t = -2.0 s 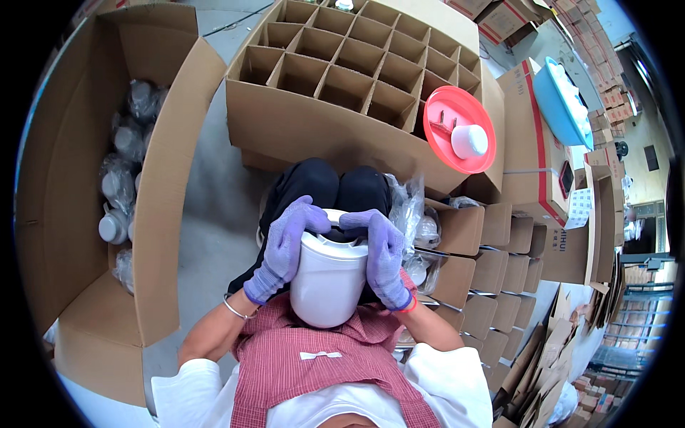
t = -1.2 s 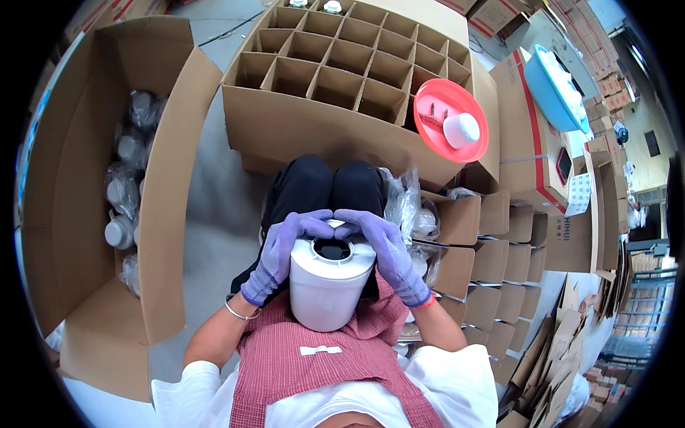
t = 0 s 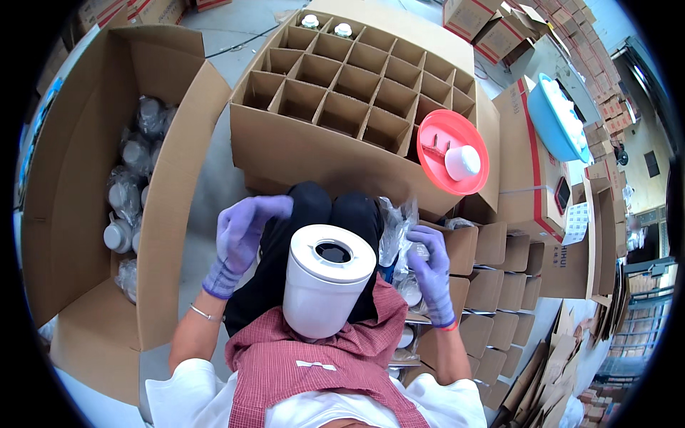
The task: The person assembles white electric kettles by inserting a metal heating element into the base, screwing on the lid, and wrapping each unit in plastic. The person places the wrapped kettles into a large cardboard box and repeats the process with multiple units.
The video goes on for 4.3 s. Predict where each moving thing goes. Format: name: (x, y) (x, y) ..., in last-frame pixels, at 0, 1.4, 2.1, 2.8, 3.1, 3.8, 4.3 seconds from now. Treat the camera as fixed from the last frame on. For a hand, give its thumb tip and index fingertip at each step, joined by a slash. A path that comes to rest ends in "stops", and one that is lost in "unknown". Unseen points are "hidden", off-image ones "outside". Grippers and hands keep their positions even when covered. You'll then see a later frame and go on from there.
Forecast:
white kettle body with handle: (323, 287) (338, 170) (328, 206) (288, 288) (294, 250) (321, 280) (318, 287)
round white base cover with black center: (333, 254) (333, 254) (333, 254) (333, 254) (333, 254) (333, 254) (363, 113)
shiny silver inner flask: (342, 32) (345, 38) (344, 79) hidden hidden (335, 269) (319, 273)
left hand: (251, 211)/(282, 208) (314, 191)/(341, 198) (289, 75)/(318, 74) (250, 285)/(250, 258) (276, 275)/(282, 231) (323, 286)/(326, 247) (326, 217)/(324, 190)
right hand: (405, 257)/(408, 237) (341, 36)/(351, 27) (366, 111)/(384, 72) (353, 318)/(355, 260) (325, 282)/(347, 196) (364, 271)/(364, 255) (369, 130)/(362, 103)

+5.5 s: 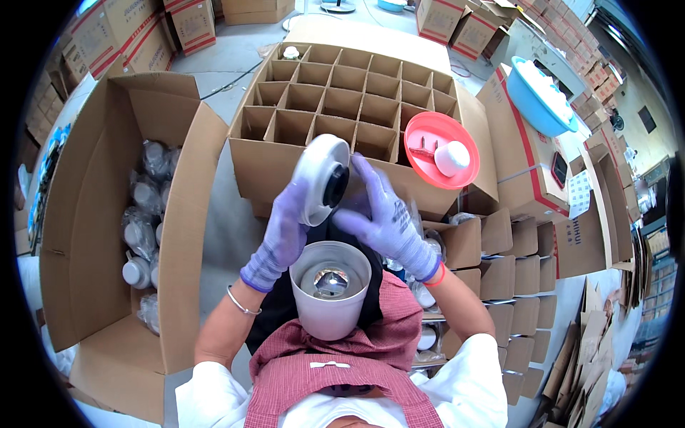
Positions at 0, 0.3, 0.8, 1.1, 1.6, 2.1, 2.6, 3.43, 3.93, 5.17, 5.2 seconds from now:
white kettle body with handle: (330, 294) (330, 294) (333, 309) (331, 318) (349, 332) (347, 318) (364, 265) (367, 241) (341, 138) (289, 214) (288, 214)
round white base cover with black center: (323, 180) (339, 186) (336, 265) (334, 286) (397, 335) (397, 321) (420, 274) (425, 246) (336, 77) (321, 188) (319, 188)
white cup-shaped cap: (452, 158) (452, 158) (452, 158) (452, 158) (452, 158) (452, 158) (452, 158) (452, 158) (451, 161) (246, 259) (245, 259)
left hand: (304, 188)/(322, 164) (324, 205)/(337, 174) (319, 306)/(347, 275) (326, 328)/(349, 289) (328, 290)/(330, 282) (324, 287)/(335, 283) (336, 248)/(353, 237) (346, 229)/(356, 221) (320, 175)/(329, 160) (243, 183)/(257, 192) (243, 185)/(256, 194)
right hand: (342, 204)/(350, 164) (338, 213)/(344, 170) (367, 221)/(358, 213) (328, 268)/(319, 253) (394, 334)/(393, 299) (376, 315)/(377, 279) (413, 255)/(406, 221) (428, 224)/(413, 199) (450, 170)/(456, 139) (426, 156)/(430, 146) (426, 156)/(429, 147)

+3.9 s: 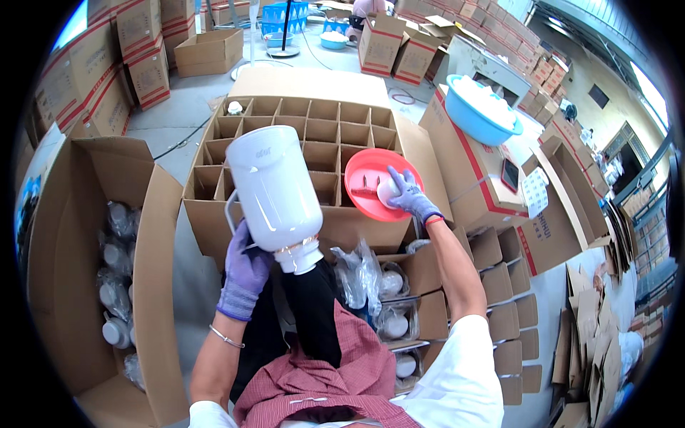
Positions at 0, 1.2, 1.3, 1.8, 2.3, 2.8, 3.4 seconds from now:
white kettle body with handle: (274, 193) (237, 271) (236, 271) (230, 270) (232, 294) (247, 268) (287, 336)
round white base cover with black center: (260, 135) (261, 244) (259, 244) (262, 252) (268, 283) (303, 250) (284, 295)
white cup-shaped cap: (389, 192) (205, 318) (204, 318) (195, 302) (187, 295) (175, 286) (297, 380)
red two-pronged wrench: (365, 190) (357, 191) (358, 191) (287, 248) (282, 271) (325, 247) (384, 173)
left hand: (258, 232)/(265, 216) (190, 248)/(205, 254) (191, 250)/(205, 257) (218, 240)/(229, 238) (231, 257)/(239, 256) (219, 260)/(228, 246) (161, 308)/(159, 298)
right hand: (389, 201)/(390, 169) (365, 192)/(367, 182) (364, 192)/(367, 182) (291, 252)/(278, 255) (294, 276)/(281, 277) (310, 235)/(311, 245) (389, 179)/(391, 173)

